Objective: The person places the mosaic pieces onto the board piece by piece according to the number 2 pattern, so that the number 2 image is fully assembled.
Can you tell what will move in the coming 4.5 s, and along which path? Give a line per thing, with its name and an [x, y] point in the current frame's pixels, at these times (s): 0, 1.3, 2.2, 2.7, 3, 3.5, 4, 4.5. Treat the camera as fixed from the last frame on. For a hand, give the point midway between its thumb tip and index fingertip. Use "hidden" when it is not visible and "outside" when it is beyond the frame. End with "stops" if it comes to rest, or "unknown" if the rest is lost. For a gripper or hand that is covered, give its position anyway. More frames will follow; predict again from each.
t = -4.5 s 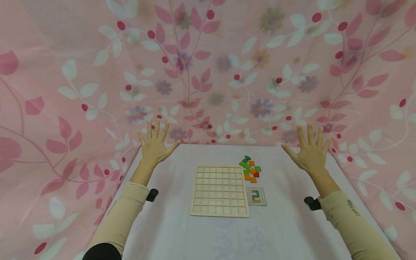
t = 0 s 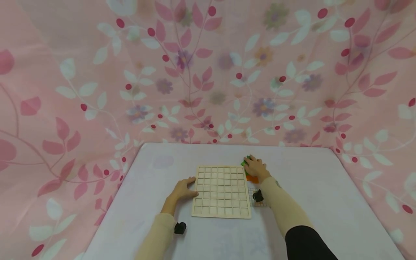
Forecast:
dark green quarter-circle tile: hidden [261, 164] hidden hidden [261, 166] [252, 164] [231, 172] [231, 172]
right hand: [244, 162] [260, 167] [258, 169] [257, 169] [258, 168] [249, 165] [227, 172] [226, 174]

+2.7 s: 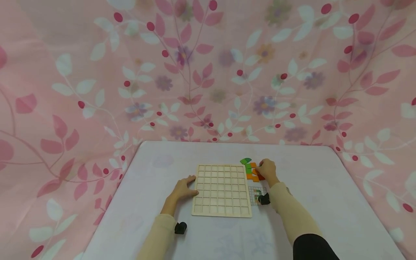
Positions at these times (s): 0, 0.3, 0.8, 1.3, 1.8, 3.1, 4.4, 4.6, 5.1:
dark green quarter-circle tile: hidden [261, 165] [253, 162] [231, 170] [232, 171] [229, 174] stops
right hand: [258, 167] [258, 167] [249, 163] [227, 171] [226, 172] [228, 175] [232, 173] [241, 171] [263, 171]

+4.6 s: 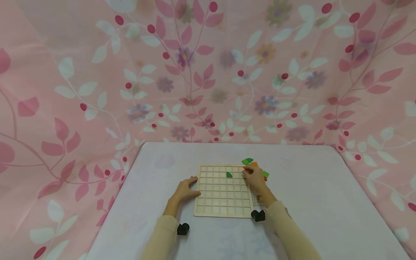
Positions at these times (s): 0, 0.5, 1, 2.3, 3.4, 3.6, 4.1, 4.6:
light green square tile: [266, 174] [266, 174] [265, 173] [245, 170] [223, 175] stops
right hand: [242, 171] [265, 171] [268, 174] [242, 169] [222, 176] [221, 175] [221, 175] [243, 170]

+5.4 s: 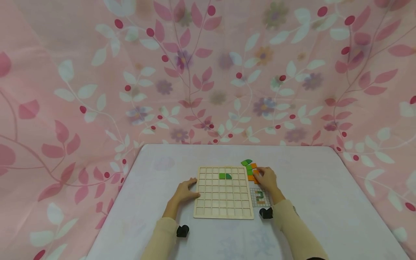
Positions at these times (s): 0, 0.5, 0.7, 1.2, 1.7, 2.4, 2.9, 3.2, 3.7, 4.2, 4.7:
orange square tile: [257, 173] [258, 172] [259, 171] [259, 171] [245, 172] [219, 175] stops
right hand: [255, 171] [257, 173] [259, 173] [259, 173] [244, 173] [218, 177] [213, 175] [213, 175] [212, 178] [212, 178] [232, 176]

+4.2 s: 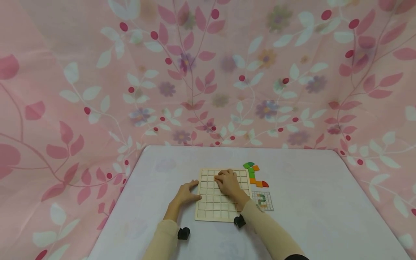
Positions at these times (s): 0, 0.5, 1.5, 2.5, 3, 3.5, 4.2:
light green square tile: [252, 176] [252, 176] [252, 176] hidden hidden [252, 175] [261, 173]
right hand: [213, 180] [234, 179] [262, 183] [250, 171] [248, 175] [250, 176] [261, 173]

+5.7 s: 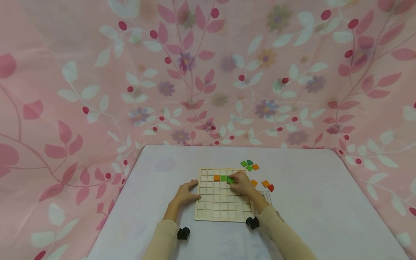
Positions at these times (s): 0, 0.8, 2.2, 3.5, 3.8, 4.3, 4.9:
dark green quarter-circle tile: [250, 162] [250, 162] [250, 162] [250, 162] [250, 162] [251, 164] [256, 169]
right hand: [229, 181] [227, 185] [256, 179] [267, 180] [254, 168] [251, 166] [256, 170]

